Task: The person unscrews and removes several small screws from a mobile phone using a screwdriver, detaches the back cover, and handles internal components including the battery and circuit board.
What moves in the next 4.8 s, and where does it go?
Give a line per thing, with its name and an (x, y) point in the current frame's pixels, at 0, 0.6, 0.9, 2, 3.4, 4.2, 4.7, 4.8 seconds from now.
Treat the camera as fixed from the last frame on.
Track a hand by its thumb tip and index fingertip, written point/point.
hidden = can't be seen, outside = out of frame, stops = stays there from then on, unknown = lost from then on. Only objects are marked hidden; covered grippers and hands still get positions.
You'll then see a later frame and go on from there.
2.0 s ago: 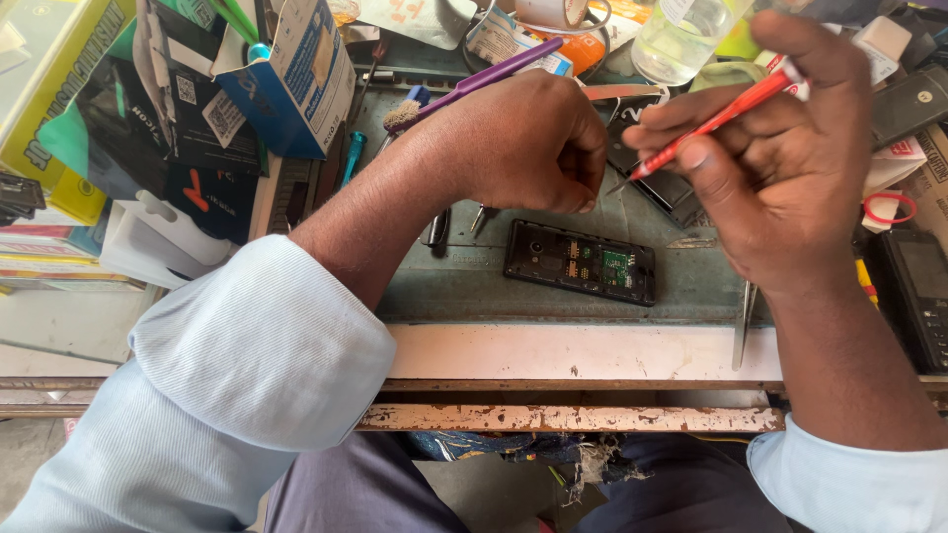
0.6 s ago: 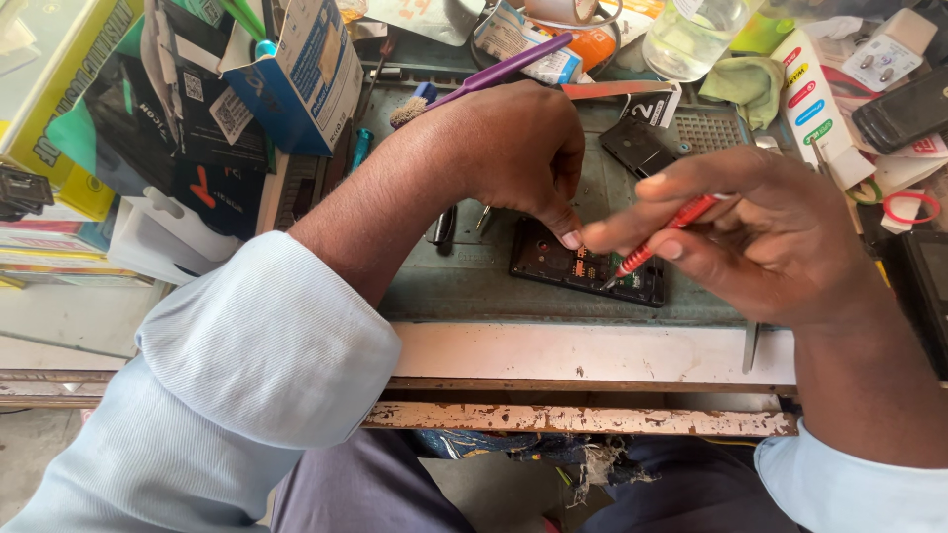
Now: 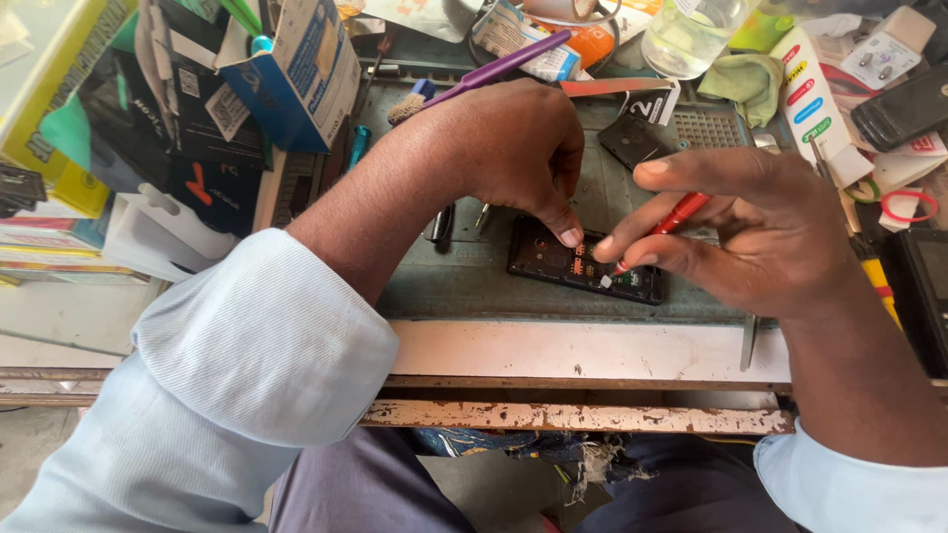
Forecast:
right hand: (635, 257)/(628, 157) (636, 263)/(640, 160) (649, 280)/(648, 171) (669, 241)/(661, 127) (655, 244)/(646, 124) (655, 246)/(653, 139) (667, 254)/(663, 123) (670, 251)/(672, 105)

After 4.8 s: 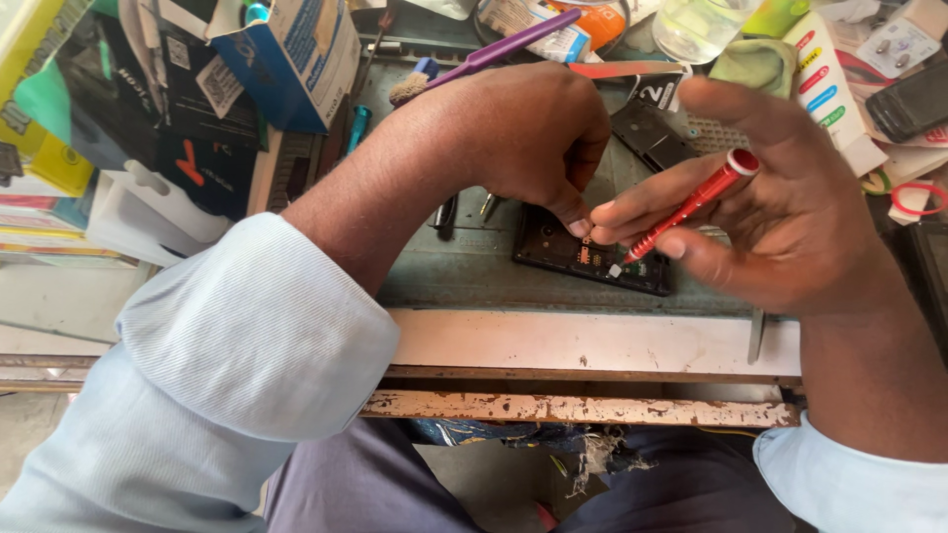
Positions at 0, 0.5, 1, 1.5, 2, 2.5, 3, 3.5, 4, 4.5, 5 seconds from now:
red precision screwdriver: (683, 212) (739, 140) (770, 100) (746, 114) (596, 150) (592, 186) (608, 206) (606, 216) (606, 199) (595, 202) (607, 205)
left hand: (572, 236)/(561, 185) (602, 241)/(607, 208) (578, 172)/(574, 167) (562, 199)/(543, 172) (527, 238)/(543, 202) (546, 242)/(566, 213) (547, 241)/(551, 215) (551, 239)/(560, 217) (542, 220)/(549, 198) (549, 227)/(548, 196) (551, 226)/(553, 203)
right hand: (678, 241)/(688, 88) (727, 146)/outside (731, 106)/outside (719, 120)/(818, 27) (580, 199)/(575, 59) (569, 228)/(566, 116) (564, 260)/(602, 165) (603, 241)/(602, 187) (599, 220)/(582, 118) (599, 220)/(570, 135) (593, 237)/(566, 135)

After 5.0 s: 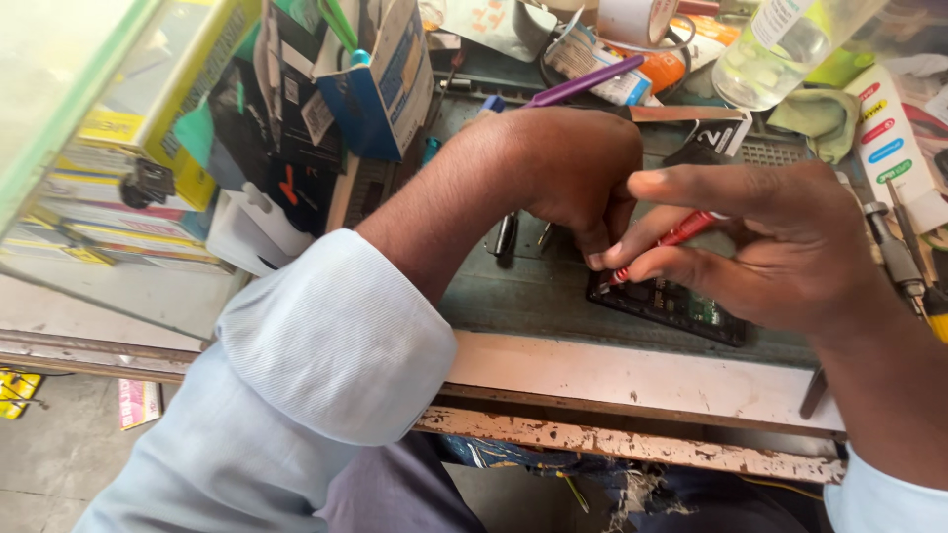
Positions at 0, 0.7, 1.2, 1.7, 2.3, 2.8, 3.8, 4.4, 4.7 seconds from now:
red precision screwdriver: (664, 243) (657, 255) (656, 254) (660, 253) (659, 243) (657, 246) (661, 240) (665, 218) (653, 229)
right hand: (645, 272)/(628, 174) (638, 279)/(622, 191) (661, 291)/(640, 199) (657, 278)/(634, 178) (647, 275)/(630, 164) (638, 280)/(622, 186) (657, 264)/(630, 161) (664, 238)/(656, 136) (654, 250)/(639, 161)

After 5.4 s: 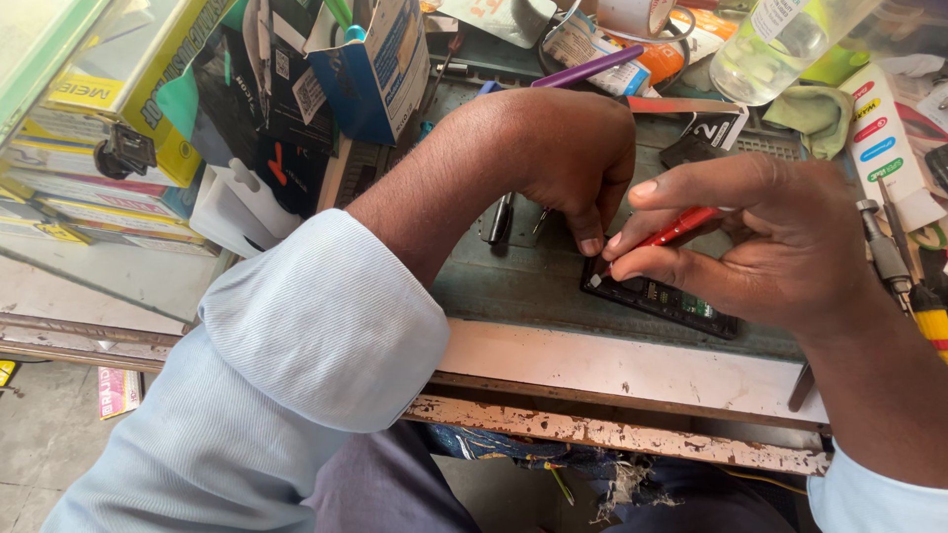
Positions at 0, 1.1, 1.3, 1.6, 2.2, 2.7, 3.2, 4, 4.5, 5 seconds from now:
left hand: (587, 254)/(592, 232) (585, 252)/(589, 228) (585, 250)/(588, 220) (584, 236)/(589, 214) (573, 227)/(578, 214) (588, 256)/(594, 232) (578, 239)/(582, 219) (572, 228)/(591, 215) (575, 223)/(581, 215) (580, 222)/(584, 216)
right hand: (632, 274)/(646, 192) (648, 259)/(634, 166) (649, 277)/(638, 187) (648, 261)/(640, 163) (660, 265)/(652, 149) (634, 269)/(626, 156) (648, 264)/(632, 183) (653, 261)/(645, 150) (658, 241)/(651, 148) (663, 242)/(654, 153)

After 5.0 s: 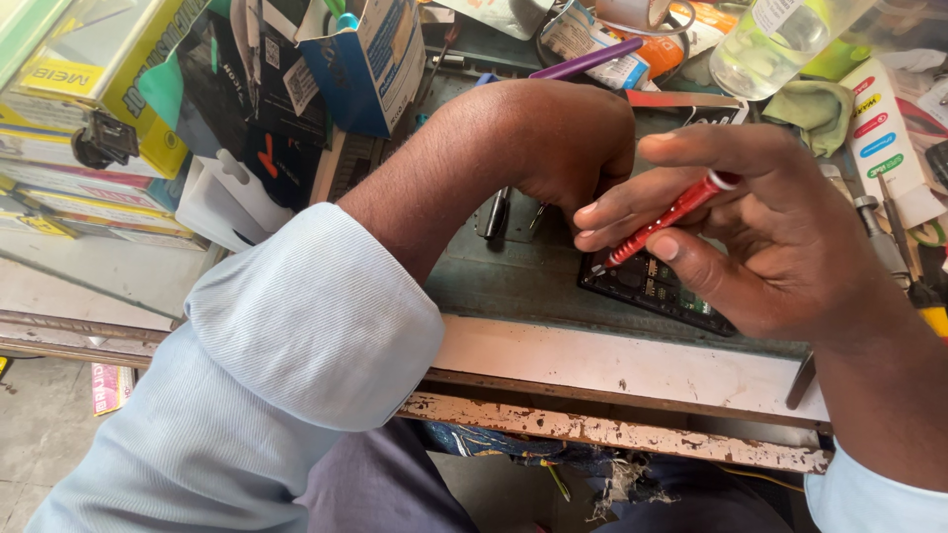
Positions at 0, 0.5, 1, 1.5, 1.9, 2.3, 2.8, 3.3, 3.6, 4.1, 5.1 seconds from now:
red precision screwdriver: (658, 222) (652, 226) (735, 138) (753, 106) (768, 98) (761, 100) (668, 159) (668, 167) stops
left hand: (578, 218)/(582, 212) (579, 220)/(583, 206) (607, 244)/(604, 215) (612, 197)/(612, 185) (605, 144)/(609, 144) (610, 200)/(620, 178) (574, 265)/(556, 199) (573, 279)/(537, 198) (577, 275)/(550, 211) (575, 276)/(544, 209) (578, 276)/(550, 195)
right hand: (663, 238)/(655, 147) (655, 243)/(642, 161) (722, 137)/(781, 27) (724, 111)/(779, 16) (751, 108)/(802, 43) (740, 113)/(803, 31) (653, 172)/(687, 84) (647, 180)/(684, 104) (657, 187)/(658, 120) (648, 193)/(679, 77) (659, 186)/(663, 100)

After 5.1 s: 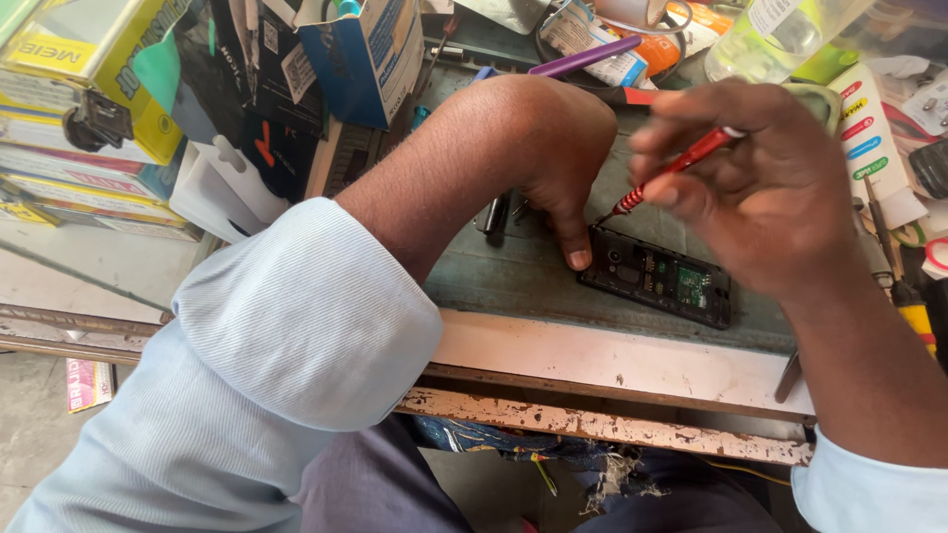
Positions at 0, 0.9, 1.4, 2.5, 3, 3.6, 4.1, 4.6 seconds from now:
red precision screwdriver: (668, 172) (664, 173) (665, 176) (674, 164) (732, 117) (772, 89) (759, 81) (729, 148)
left hand: (573, 272)/(545, 191) (578, 275)/(578, 187) (573, 271)/(559, 197) (572, 270)/(549, 191) (607, 201)/(610, 179) (602, 195)/(603, 179) (606, 182)/(602, 169) (624, 248)/(597, 201)
right hand: (657, 184)/(664, 98) (661, 191)/(674, 101) (672, 193)/(675, 83) (675, 186)/(705, 43) (722, 122)/(809, 10) (757, 107)/(829, 46) (747, 107)/(762, 26) (710, 161)/(693, 107)

